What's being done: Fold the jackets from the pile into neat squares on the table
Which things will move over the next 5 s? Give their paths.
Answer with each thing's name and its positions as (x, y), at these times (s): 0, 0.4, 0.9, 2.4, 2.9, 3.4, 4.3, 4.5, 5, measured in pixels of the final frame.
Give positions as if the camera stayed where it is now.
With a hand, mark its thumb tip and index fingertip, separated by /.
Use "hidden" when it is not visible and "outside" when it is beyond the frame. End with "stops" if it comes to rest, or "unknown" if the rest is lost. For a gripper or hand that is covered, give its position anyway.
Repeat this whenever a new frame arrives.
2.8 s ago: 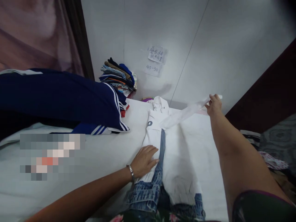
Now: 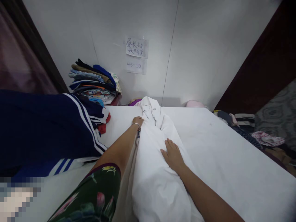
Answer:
white hooded jacket with denim hem: (158, 160) (158, 163) (163, 170) (119, 200) (132, 185) (142, 175) (157, 174) (159, 176) (156, 173)
left hand: (144, 118)/(142, 118) (141, 118)/(140, 121) (142, 144)/(138, 139) outside/(93, 184) unknown
right hand: (163, 150)/(165, 141) (163, 150)/(165, 141) (159, 176)/(157, 159) (160, 186)/(161, 183) unknown

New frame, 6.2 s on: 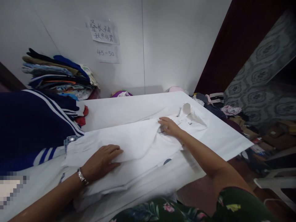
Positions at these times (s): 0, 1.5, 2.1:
left hand: (119, 161)/(124, 154) (92, 190)/(105, 176) (103, 193)/(108, 176)
right hand: (164, 128)/(158, 122) (191, 138)/(186, 135) (148, 145)/(145, 136)

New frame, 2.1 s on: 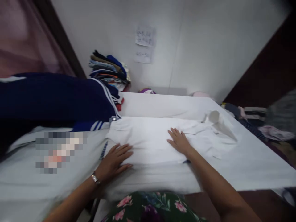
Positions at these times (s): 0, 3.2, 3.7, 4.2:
white hooded jacket with denim hem: (160, 141) (153, 137) stops
right hand: (168, 140)/(167, 131) (230, 134)/(227, 133) (233, 126)/(233, 125) (196, 126)/(194, 122)

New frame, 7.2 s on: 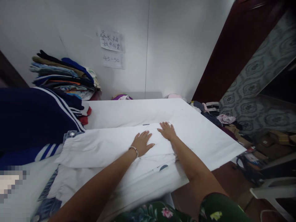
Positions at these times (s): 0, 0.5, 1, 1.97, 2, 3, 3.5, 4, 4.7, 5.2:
white hooded jacket with denim hem: (125, 153) (124, 151) (125, 153) (127, 159) (127, 160) (127, 162) (123, 162) (126, 161) (123, 163) (126, 159)
left hand: (153, 144)/(152, 135) (154, 144)/(153, 134) (153, 142)/(152, 132) (80, 208)/(84, 185) (80, 208)/(84, 184) (57, 206)/(71, 195) (89, 138)/(91, 132) (95, 141)/(98, 142) (93, 138)/(96, 136) (95, 136)/(93, 132)
right hand: (158, 129)/(160, 124) (162, 129)/(163, 123) (181, 150)/(178, 145) (146, 178)/(141, 174) (146, 179)/(141, 174) (149, 175)/(140, 176) (140, 134)/(137, 130) (147, 135)/(147, 129) (140, 132)/(140, 132) (142, 131)/(141, 127)

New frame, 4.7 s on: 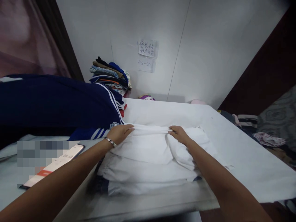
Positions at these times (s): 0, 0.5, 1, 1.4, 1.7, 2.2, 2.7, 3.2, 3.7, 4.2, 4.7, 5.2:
white hooded jacket with denim hem: (153, 157) (154, 155) (154, 154) (155, 156) (155, 155) (151, 150) (147, 146) (148, 148) (162, 148) (173, 154) (174, 154) (178, 155)
left hand: (133, 128)/(133, 127) (132, 127)/(131, 123) (131, 127)/(124, 127) (143, 140)/(141, 132) (143, 140)/(141, 133) (176, 158)/(177, 143) (174, 159)/(175, 145) (175, 159)/(175, 145) (184, 162)/(185, 146) (176, 153)/(175, 142) (155, 140)/(154, 133) (135, 147)/(138, 143)
right hand: (169, 132)/(169, 132) (170, 131)/(169, 127) (169, 131)/(170, 127) (173, 125)/(172, 123) (172, 139)/(171, 130) (170, 147)/(169, 136) (200, 147)/(199, 141) (210, 142)/(213, 147) (225, 138)/(225, 137) (224, 141)/(227, 135) (194, 152)/(192, 140) (171, 163)/(166, 153)

